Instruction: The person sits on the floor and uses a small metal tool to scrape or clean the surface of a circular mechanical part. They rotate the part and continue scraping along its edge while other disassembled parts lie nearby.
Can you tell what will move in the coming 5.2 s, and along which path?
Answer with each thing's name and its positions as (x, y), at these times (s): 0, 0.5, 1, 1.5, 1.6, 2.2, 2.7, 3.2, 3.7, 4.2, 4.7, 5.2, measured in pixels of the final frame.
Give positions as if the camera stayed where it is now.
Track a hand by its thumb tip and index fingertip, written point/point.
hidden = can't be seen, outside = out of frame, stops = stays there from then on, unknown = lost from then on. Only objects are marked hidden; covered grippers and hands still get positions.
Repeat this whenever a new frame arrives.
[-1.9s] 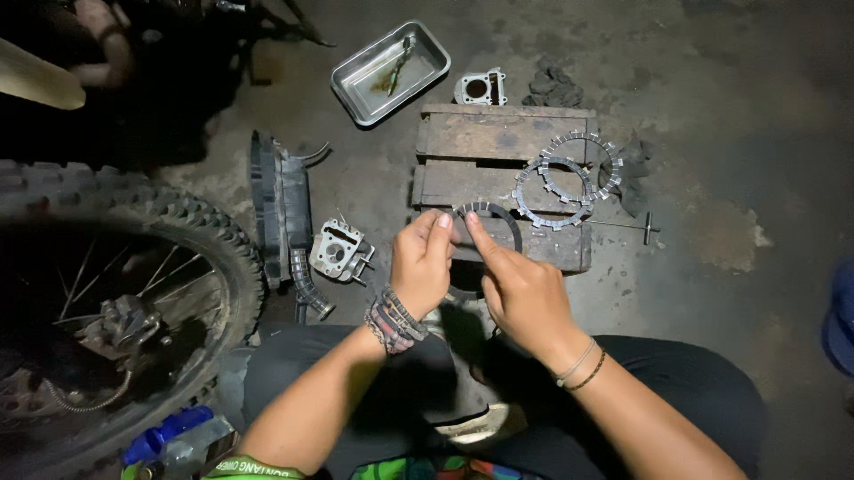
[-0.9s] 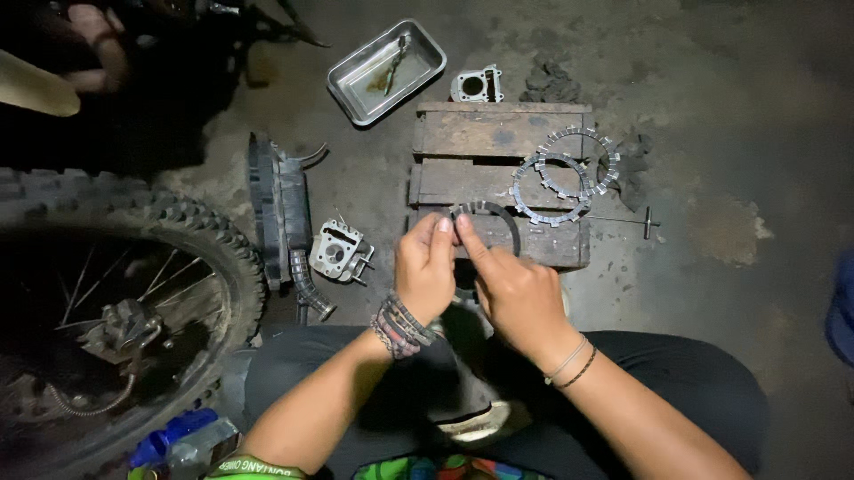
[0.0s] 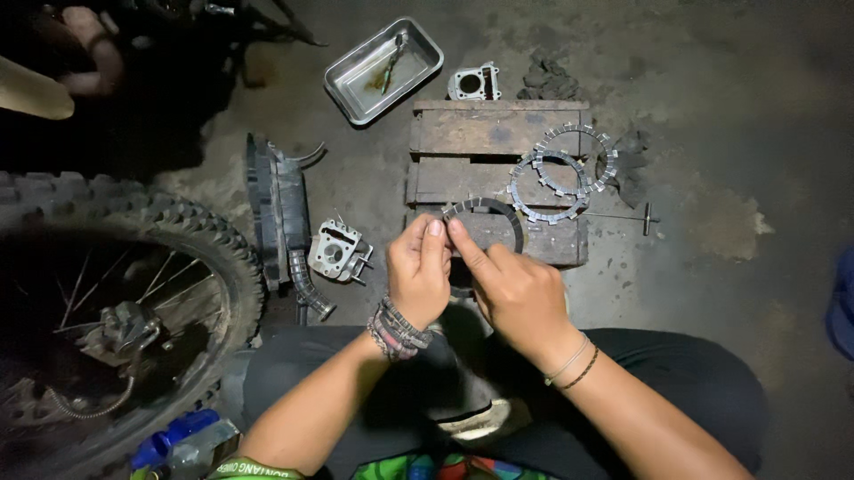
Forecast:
right hand: (479, 268)/(450, 227) (479, 267)/(448, 226) (477, 265)/(451, 223) (484, 271)/(460, 224) (485, 270)/(461, 225) (494, 273)/(471, 223) (485, 274)/(460, 223) stops

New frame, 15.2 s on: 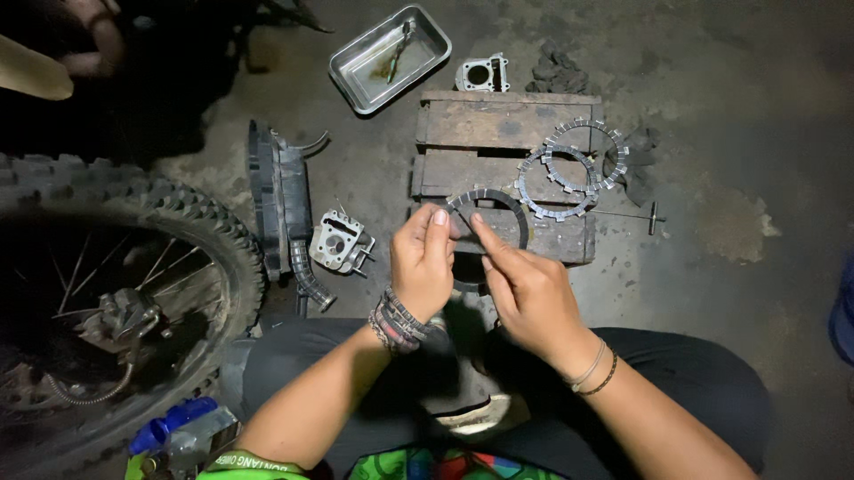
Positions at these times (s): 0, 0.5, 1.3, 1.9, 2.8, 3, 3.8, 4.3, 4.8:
left hand: (438, 211)/(456, 239) (439, 212)/(456, 240) (439, 212)/(456, 241) (440, 207)/(456, 239) (444, 206)/(459, 235) (448, 208)/(460, 237) (443, 217)/(464, 239) (439, 219)/(463, 241) (418, 204)/(440, 228)

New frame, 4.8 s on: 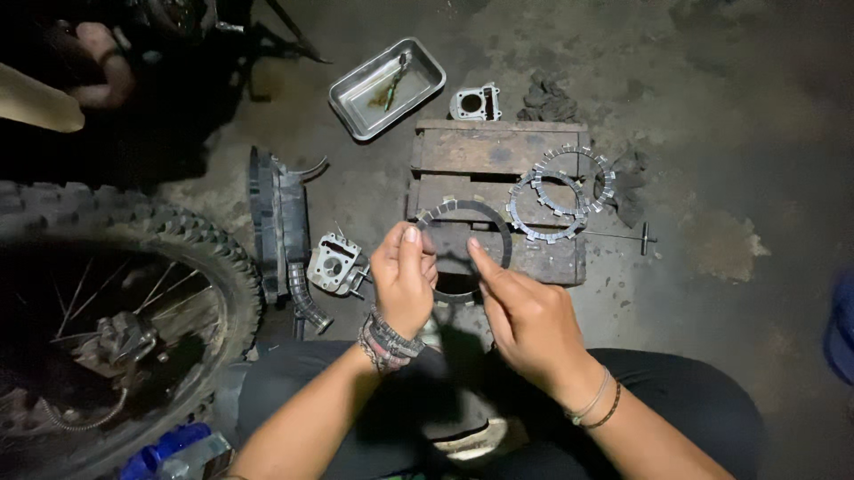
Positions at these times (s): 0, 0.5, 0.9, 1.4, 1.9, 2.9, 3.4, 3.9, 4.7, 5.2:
dark clutch friction plate ring: (462, 251) (475, 263) (476, 266) (468, 259) (476, 263) stops
left hand: (410, 229)/(432, 252) (431, 237)/(448, 260) (433, 239)/(451, 263) (425, 236)/(445, 261) (430, 237)/(448, 263) (422, 234)/(440, 262) (432, 239)/(450, 266) stops

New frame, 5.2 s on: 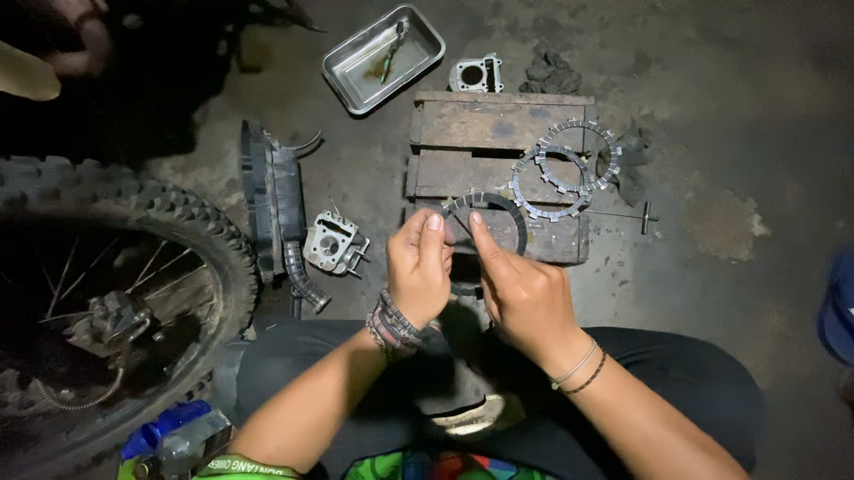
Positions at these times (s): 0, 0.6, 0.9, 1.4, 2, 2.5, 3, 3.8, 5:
dark clutch friction plate ring: (478, 241) (479, 241) (477, 240) (476, 238) (480, 243) (467, 228) (476, 237) stops
left hand: (432, 215)/(450, 245) (431, 217)/(451, 245) (429, 222)/(451, 247) (428, 220)/(451, 246) (427, 223)/(451, 249) (411, 211)/(434, 237) (426, 219)/(448, 244) stops

